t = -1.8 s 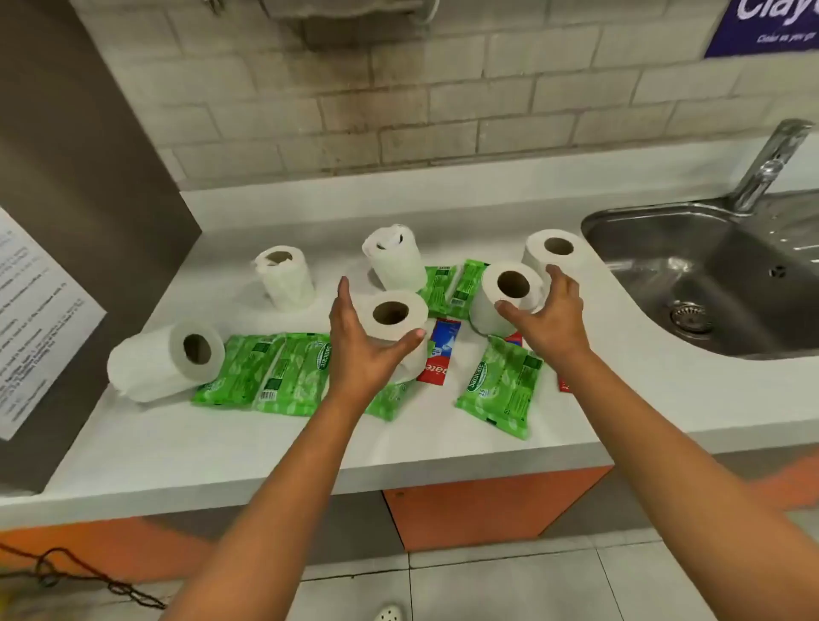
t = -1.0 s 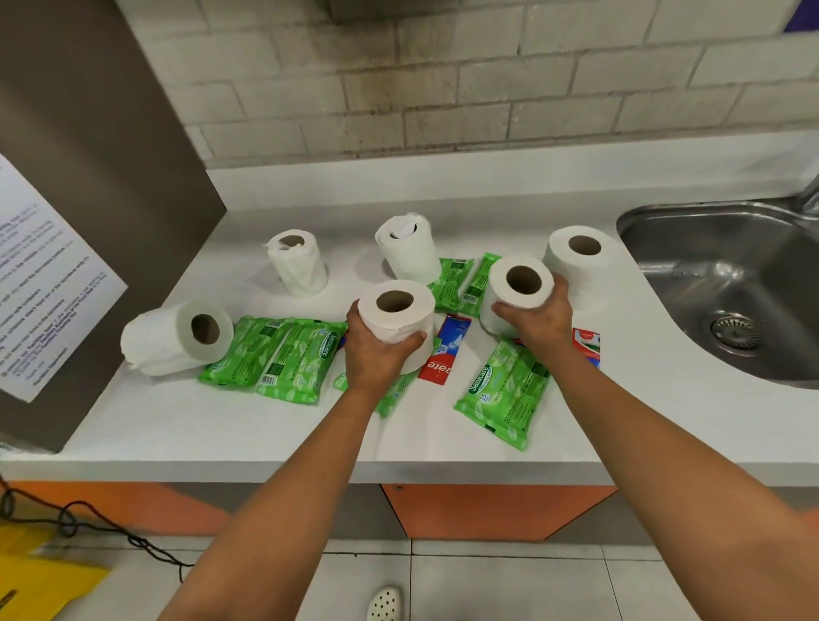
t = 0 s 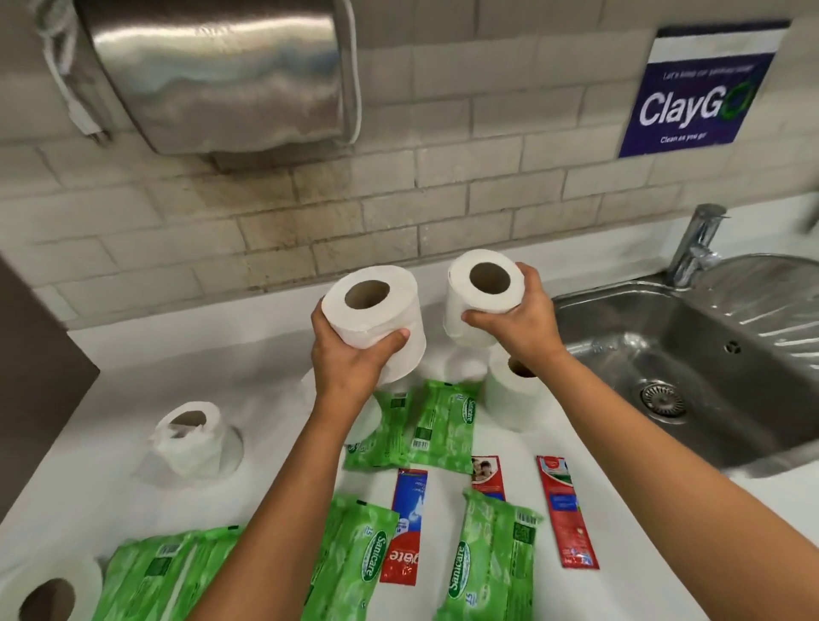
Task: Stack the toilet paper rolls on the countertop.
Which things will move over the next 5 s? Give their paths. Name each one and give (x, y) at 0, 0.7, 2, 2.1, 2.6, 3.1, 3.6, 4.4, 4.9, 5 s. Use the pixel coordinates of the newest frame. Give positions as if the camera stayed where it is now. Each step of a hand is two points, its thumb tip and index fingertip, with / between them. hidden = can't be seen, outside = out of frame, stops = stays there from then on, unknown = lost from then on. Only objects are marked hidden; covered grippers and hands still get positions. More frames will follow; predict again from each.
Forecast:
white toilet paper roll: (376, 320) (432, 295) (423, 317) stops
white toilet paper roll: (482, 296) (506, 272) (484, 300) stops
white toilet paper roll: (49, 594) (49, 594) (49, 594) (49, 594) (49, 594) (49, 594) (60, 584) (306, 396) (410, 369) (409, 366)
left hand: (402, 332)/(339, 293) (451, 299)/(397, 280) (435, 320)/(394, 306) (435, 313)/(401, 300) (355, 349)/(330, 327) (94, 586)/(40, 525) outside/(9, 564) (317, 449)/(257, 382) (427, 397)/(377, 337) (429, 390)/(380, 335)
right hand: (465, 314)/(503, 265) (496, 281)/(515, 250) (502, 281)/(508, 262) (499, 275)/(501, 258) (412, 339)/(406, 316) (262, 533)/(257, 485) (231, 601)/(245, 526) (417, 420)/(428, 379) (499, 404)/(551, 355) (500, 398)/(557, 348)

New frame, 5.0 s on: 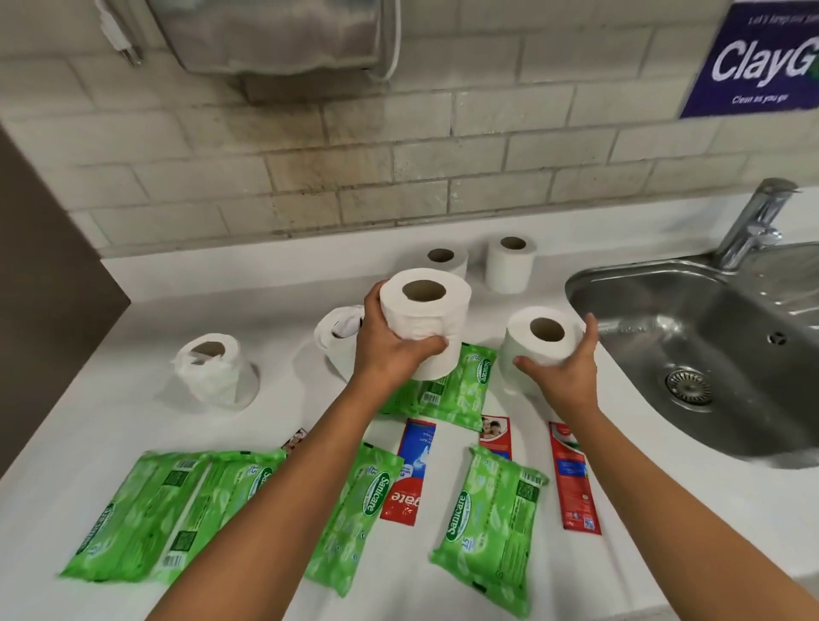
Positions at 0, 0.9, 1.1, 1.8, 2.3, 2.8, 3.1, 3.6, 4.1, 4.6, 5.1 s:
white toilet paper roll: (425, 319) (437, 219) (437, 215) (441, 228) (444, 235) stops
white toilet paper roll: (539, 346) (554, 209) (539, 197) (518, 211) (517, 219) stops
small crumpled toilet paper roll: (216, 370) (216, 370) (216, 370) (216, 370) (216, 370) (216, 370) (216, 370) (211, 363) (260, 333) (420, 193) (440, 155)
toilet paper roll with tucked end: (339, 338) (339, 338) (339, 338) (339, 338) (339, 338) (339, 338) (339, 338) (349, 344) (368, 315) (515, 186) (536, 143)
left hand: (444, 342)/(398, 281) (464, 225)/(412, 191) (461, 221)/(415, 190) (464, 245)/(421, 212) (453, 273)/(410, 252) (415, 306)/(408, 287) (305, 325)/(265, 299) (255, 355)/(168, 338) (291, 339)/(230, 306) (441, 210)/(384, 162) (461, 167)/(409, 132)
right hand: (516, 361)/(583, 316) (534, 213)/(598, 171) (521, 203)/(576, 161) (503, 227)/(545, 191) (530, 273)/(556, 253) (473, 304)/(477, 282) (383, 345)/(402, 301) (337, 371)/(363, 310) (357, 336)/(382, 284) (492, 203)/(534, 169) (516, 155)/(555, 122)

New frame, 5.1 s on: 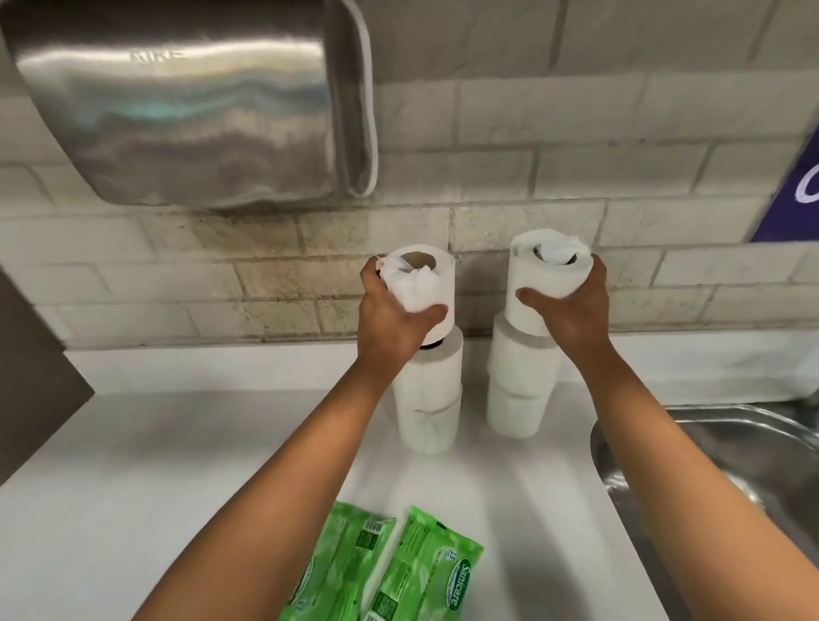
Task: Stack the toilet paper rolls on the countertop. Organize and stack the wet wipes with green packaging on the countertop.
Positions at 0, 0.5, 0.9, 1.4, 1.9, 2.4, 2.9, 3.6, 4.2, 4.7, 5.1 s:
small crumpled toilet paper roll: (420, 288) (429, 296) (427, 305) stops
toilet paper roll with tucked end: (546, 278) (536, 286) stops
green wet wipes pack: (340, 563) (340, 563) (340, 563) (365, 552) (360, 536) (345, 535) (324, 511) (284, 417) (264, 433) stops
green wet wipes pack: (426, 570) (426, 570) (426, 570) (416, 592) (421, 580) (427, 573) (381, 536) (345, 421) stops
left hand: (444, 307)/(385, 258) (448, 327)/(382, 273) (381, 387)/(361, 359) (374, 577)/(342, 511) (359, 600)/(338, 520) (331, 564)/(321, 512) (315, 527)/(307, 477) (291, 430)/(272, 405) (270, 461)/(264, 429) outside/(281, 584) outside
right hand: (519, 290)/(574, 251) (515, 299)/(568, 265) (541, 363)/(558, 344) (410, 540)/(460, 512) (373, 596)/(455, 535) (389, 576)/(456, 527) (344, 539)/(404, 487) (321, 430)/(361, 392) (320, 488)/(352, 449) outside/(403, 587) outside

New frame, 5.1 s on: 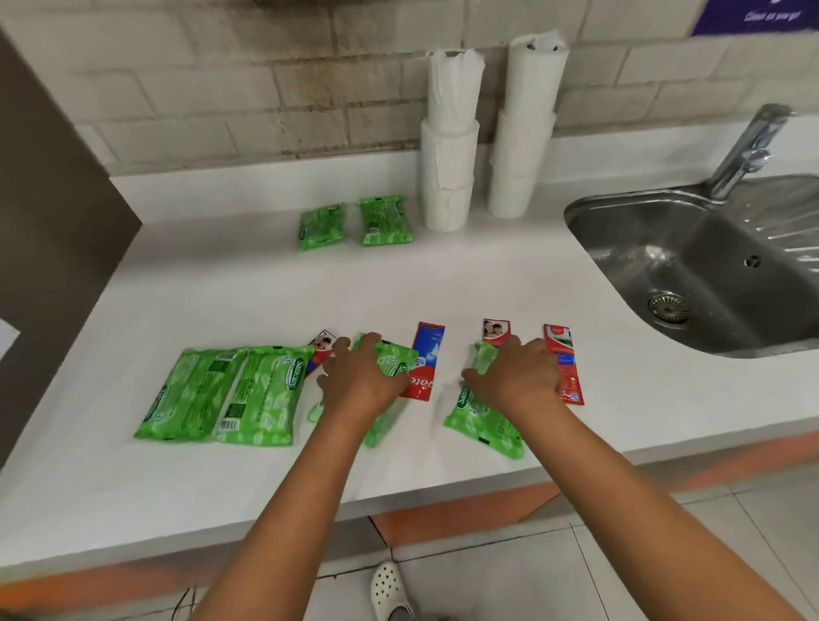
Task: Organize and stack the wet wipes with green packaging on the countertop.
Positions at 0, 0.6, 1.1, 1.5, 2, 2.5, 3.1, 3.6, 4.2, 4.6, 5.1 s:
green wet wipes pack: (374, 388) (374, 374) (357, 280) (325, 232) (323, 205) (325, 220) (313, 229) stops
green wet wipes pack: (491, 405) (489, 393) (451, 292) (405, 234) (381, 211) (379, 218) stops
green wet wipes pack: (189, 394) (189, 394) (189, 394) (189, 394) (189, 394) (189, 394) (189, 394) (224, 387) (218, 382) (211, 349) (276, 231)
green wet wipes pack: (264, 394) (264, 394) (264, 394) (264, 394) (264, 394) (264, 394) (264, 394) (256, 398) (254, 388) (268, 333) (353, 227)
left hand: (407, 373)/(374, 334) (387, 416)/(351, 366) (367, 300)/(331, 270) (328, 237)/(299, 221) (331, 206)/(300, 192) (344, 227)/(312, 206) (271, 229)/(257, 215) (210, 385)/(183, 341) (213, 422)/(185, 371) (186, 383)/(179, 340) (277, 245)/(253, 215)
right hand: (467, 371)/(516, 347) (462, 403)/(506, 347) (421, 301)/(460, 245) (383, 238)/(409, 192) (364, 210)/(385, 176) (362, 220)/(378, 191) (347, 233)/(357, 216) (234, 369)/(293, 349) (228, 418)/(291, 357) (246, 353)/(303, 302) (340, 245)/(378, 204)

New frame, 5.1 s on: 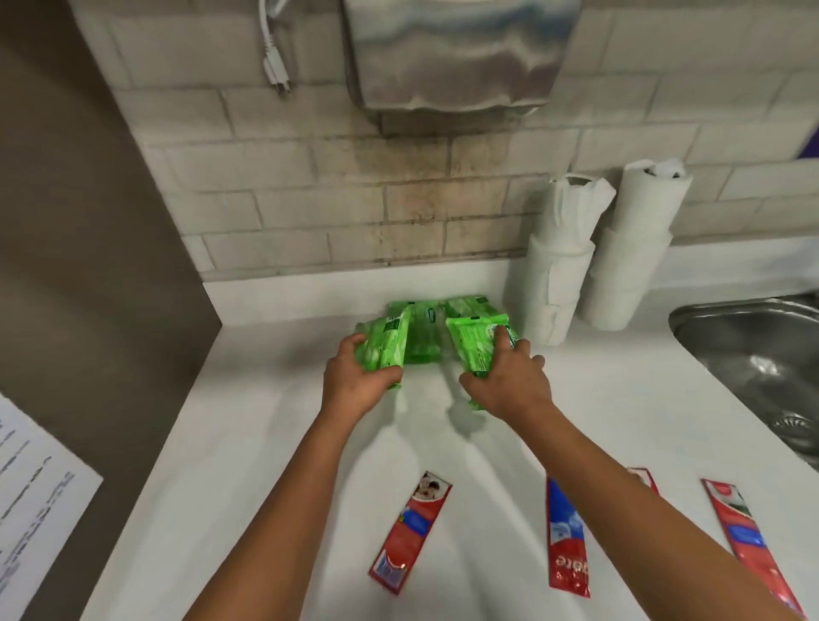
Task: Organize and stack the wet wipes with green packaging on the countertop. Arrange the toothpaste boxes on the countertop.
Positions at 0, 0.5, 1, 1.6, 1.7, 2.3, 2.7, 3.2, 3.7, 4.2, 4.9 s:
green wet wipes pack: (384, 344) (414, 312) stops
green wet wipes pack: (479, 348) (469, 297) (467, 303) (474, 305) stops
red toothpaste packet with faces: (411, 530) (411, 530) (411, 530) (411, 530) (411, 530) (433, 495) (426, 499) (340, 418) (307, 333) (321, 344) (318, 334)
blue and red toothpaste packet: (567, 538) (567, 538) (567, 538) (567, 538) (567, 538) (550, 504) (533, 505) (410, 414) (345, 331) (353, 328) (355, 336)
left hand: (400, 369)/(369, 332) (436, 312)/(405, 287) (431, 309)/(406, 289) (441, 446)/(416, 409) (438, 479)/(411, 442) (408, 541)/(398, 515) (400, 540)/(404, 497) (313, 445)/(325, 419) (299, 351)/(305, 339) (314, 348)/(310, 337) (419, 393)/(421, 371)
right hand: (465, 369)/(502, 323) (458, 302)/(482, 271) (469, 304)/(488, 277) (531, 443)/(558, 423) (534, 477)/(565, 457) (561, 543)/(586, 522) (550, 562)/(554, 550) (416, 434)/(406, 410) (340, 358)/(341, 330) (351, 355)/(354, 325) (483, 405)/(487, 385)

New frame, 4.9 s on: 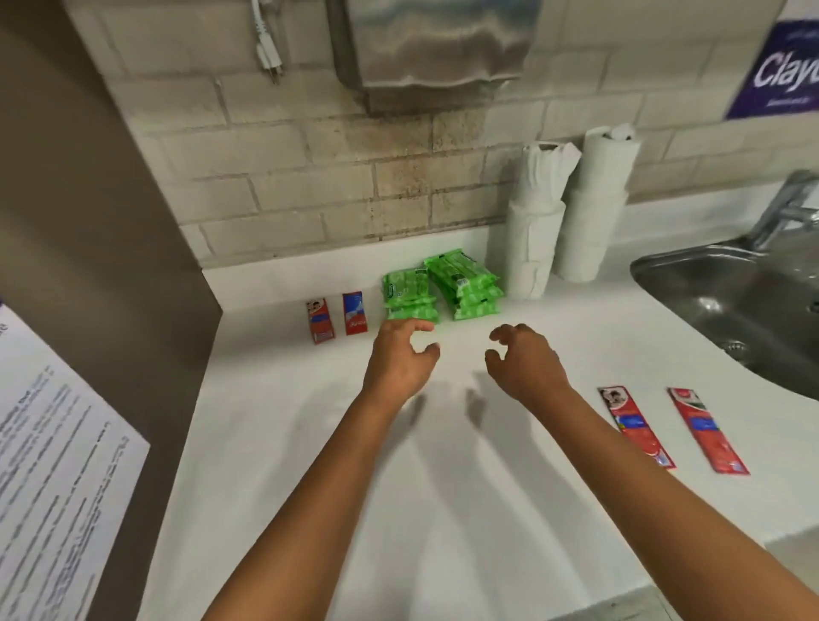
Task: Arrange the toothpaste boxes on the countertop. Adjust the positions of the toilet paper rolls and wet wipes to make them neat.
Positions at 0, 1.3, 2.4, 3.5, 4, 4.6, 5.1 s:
red toothpaste packet with faces: (635, 426) (619, 409) (346, 346) (258, 326) stops
red toothpaste packet: (706, 430) (703, 424) (407, 348) (289, 322) stops
left hand: (435, 342)/(434, 324) (655, 452)/(641, 424) (357, 368)/(348, 345) (257, 334)/(253, 331) (318, 308)/(319, 297) (481, 282)/(475, 269) (566, 273)/(517, 252)
right hand: (490, 349)/(491, 333) (699, 443)/(705, 412) (414, 368)/(403, 344) (290, 330)/(296, 310) (336, 303)/(334, 299) (508, 281)/(503, 272) (611, 276)/(603, 269)

